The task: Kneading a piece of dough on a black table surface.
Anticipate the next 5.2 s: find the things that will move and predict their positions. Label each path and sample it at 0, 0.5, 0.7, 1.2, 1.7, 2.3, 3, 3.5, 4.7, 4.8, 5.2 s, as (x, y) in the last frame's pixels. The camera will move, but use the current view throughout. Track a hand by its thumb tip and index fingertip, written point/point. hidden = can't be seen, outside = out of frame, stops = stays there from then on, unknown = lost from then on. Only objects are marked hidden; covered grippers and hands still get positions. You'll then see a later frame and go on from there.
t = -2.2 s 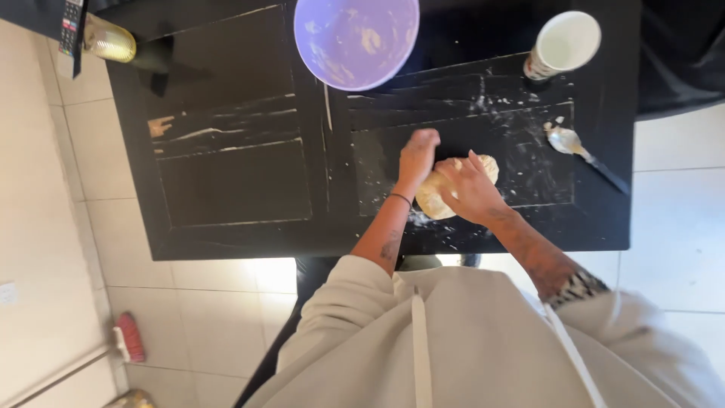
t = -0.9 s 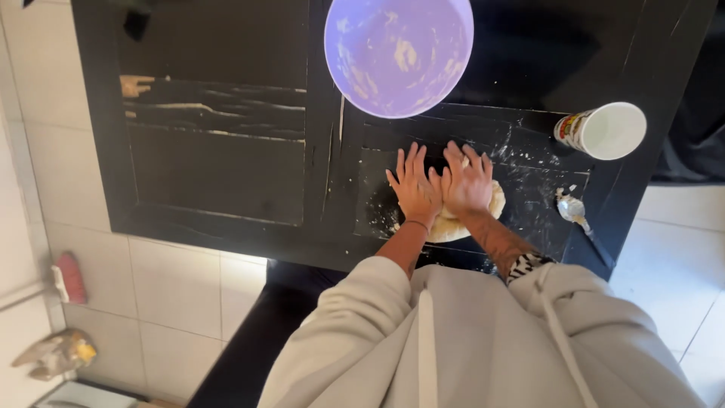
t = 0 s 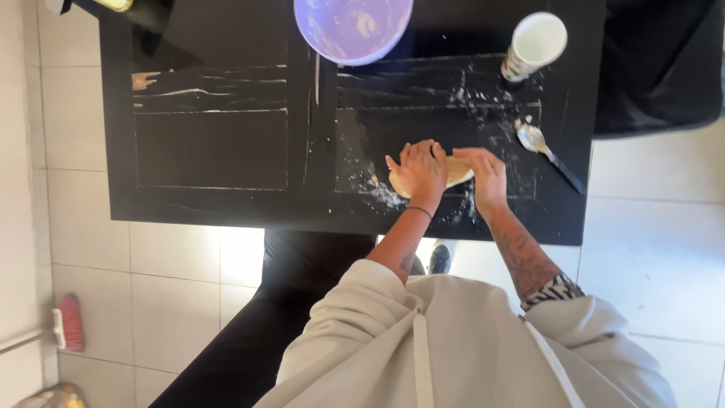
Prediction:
pale yellow dough: (432, 176) (425, 173) (428, 170) (440, 141) (451, 157) (445, 172) (428, 167) (428, 179) (438, 169) (438, 166) (432, 155)
left hand: (437, 148)/(431, 149) (431, 161)/(428, 154) (430, 146)/(424, 129) (447, 101)/(434, 91) (423, 120)/(420, 148) (439, 111)/(461, 137) (427, 153)/(433, 127) (390, 154)/(401, 119) (433, 165)/(427, 146) (433, 158)/(429, 141) (424, 106)/(415, 90)
right hand: (475, 153)/(458, 154) (494, 154)/(489, 153) (496, 148)/(494, 144) (476, 153)/(471, 164) (460, 137)/(468, 126) (477, 106)/(478, 106) (394, 181)/(401, 150) (396, 150)/(404, 113) (407, 174)/(409, 159) (408, 172)/(408, 155) (408, 136)/(409, 123)

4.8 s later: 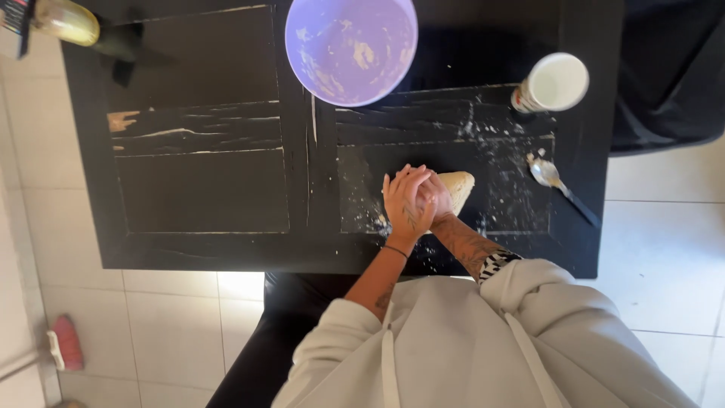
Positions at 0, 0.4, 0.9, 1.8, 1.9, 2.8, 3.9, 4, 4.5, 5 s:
pale yellow dough: (439, 195) (433, 183) (442, 184) (446, 203) (445, 203) (444, 188) (435, 198) (436, 192) (424, 185) (429, 193)
left hand: (437, 195)/(431, 174) (426, 138)/(416, 118) (395, 159)/(410, 161) (424, 159)/(423, 156) (419, 162)/(414, 156) (434, 153)/(423, 135) (457, 172)/(447, 154) (460, 162)/(449, 141) (453, 129)/(448, 110) (421, 144)/(416, 159)
right hand: (406, 195)/(407, 178) (405, 155)/(406, 141) (412, 168)/(423, 172) (429, 154)/(441, 153) (423, 159)/(435, 142) (438, 157)/(439, 155) (486, 163)/(489, 160) (481, 155)/(484, 148) (449, 170)/(470, 160) (466, 181)/(478, 168)

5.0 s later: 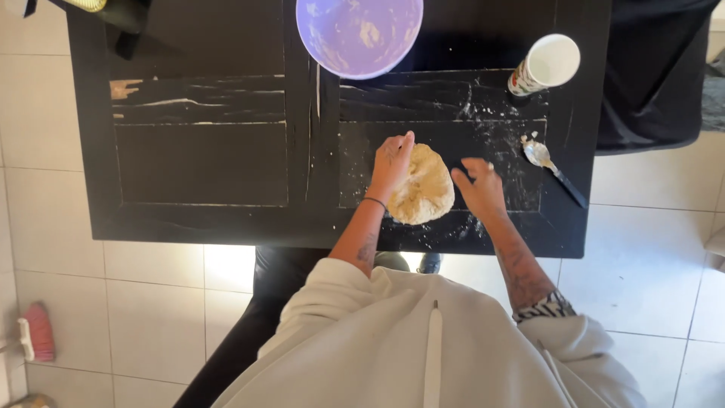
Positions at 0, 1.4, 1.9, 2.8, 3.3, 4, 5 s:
pale yellow dough: (419, 185) (420, 179) (425, 193) (414, 191) (413, 171) (420, 166) (404, 169)
left hand: (412, 137)/(408, 153) (422, 119)/(405, 101) (420, 147)/(415, 160) (408, 147)/(391, 132) (410, 117)/(391, 98) (394, 148)/(388, 147) (431, 120)/(416, 101)
right hand: (454, 173)/(466, 162) (403, 138)/(409, 104) (419, 178)/(420, 181) (432, 133)/(436, 132) (442, 161)/(455, 147) (446, 172)/(450, 163) (421, 163)/(437, 166)

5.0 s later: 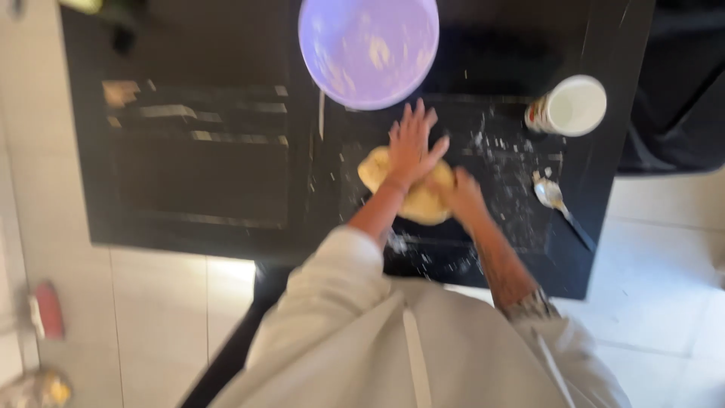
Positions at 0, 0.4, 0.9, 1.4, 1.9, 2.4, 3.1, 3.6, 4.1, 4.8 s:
pale yellow dough: (409, 186) (410, 204) (433, 225) (427, 211) (418, 214) (425, 195) (419, 217) (417, 203) (419, 193) (411, 214)
left hand: (444, 137)/(430, 113) (384, 156)/(384, 155) (414, 172)/(432, 175) (429, 205)/(421, 184) (435, 181)/(431, 156) (447, 139)/(433, 123) (410, 182)/(411, 181) (408, 152)/(400, 133) (424, 150)/(416, 137) (423, 201)/(414, 192)
right hand: (428, 183)/(444, 184) (428, 183)/(444, 165) (434, 166)/(445, 176) (406, 203)/(408, 183) (409, 174)/(413, 146) (416, 158)/(425, 131) (415, 197)/(414, 180) (410, 161)/(421, 135) (426, 163)/(429, 143) (434, 213)/(429, 203)

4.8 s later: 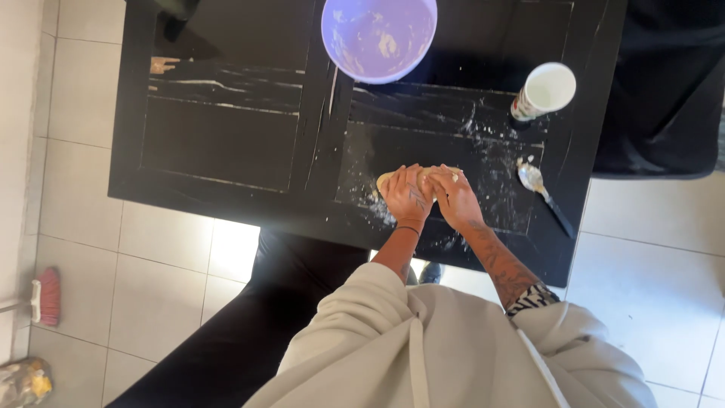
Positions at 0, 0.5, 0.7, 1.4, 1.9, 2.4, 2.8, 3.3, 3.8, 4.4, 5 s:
pale yellow dough: (415, 186) (415, 177) (416, 172) (432, 162) (444, 175) (427, 186) (413, 188) (413, 177) (401, 176) (419, 159) (407, 178)
left hand: (426, 173)/(419, 166) (434, 146)/(425, 126) (439, 133)/(429, 114) (410, 143)/(403, 136) (409, 187)/(404, 189) (440, 108)/(441, 107) (425, 138)/(417, 155) (423, 160)/(418, 154) (429, 139)/(420, 119) (458, 121)/(446, 86) (432, 148)/(417, 155)
right hand: (436, 184)/(432, 176) (444, 156)/(448, 147) (453, 152)/(459, 147) (447, 177)/(462, 168) (455, 161)/(477, 137) (445, 175)/(447, 152) (450, 176)/(462, 162) (440, 191)/(449, 177) (444, 167)/(454, 154) (446, 144)/(453, 134) (444, 182)/(441, 175)

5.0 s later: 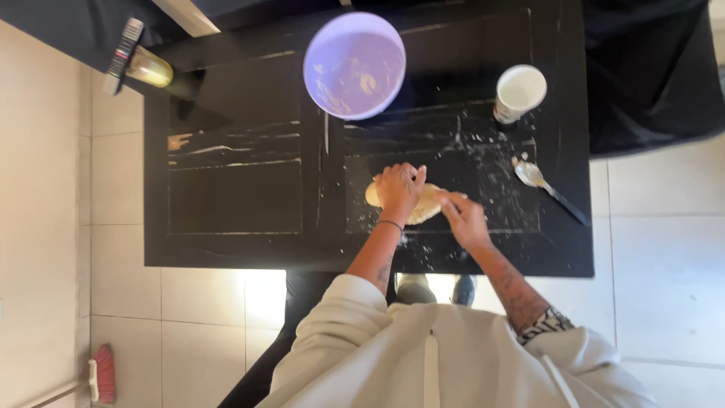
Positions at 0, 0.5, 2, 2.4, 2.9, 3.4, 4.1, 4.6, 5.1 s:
pale yellow dough: (406, 201) (408, 192) (426, 191) (435, 207) (441, 204) (428, 198) (450, 203) (448, 202) (444, 209)
left hand: (424, 168)/(412, 177) (426, 179)/(422, 175) (414, 152)/(413, 153) (387, 177)/(403, 171) (454, 180)/(434, 161) (456, 167)/(433, 145) (418, 154)/(436, 167) (436, 155)/(433, 158) (424, 154)/(408, 153)
right hand: (441, 199)/(438, 192) (455, 176)/(456, 175) (466, 200)/(480, 194) (451, 162)/(453, 157) (456, 157)/(440, 161) (474, 160)/(466, 162) (459, 161)/(455, 163) (443, 158)/(448, 158) (438, 157)/(443, 147)

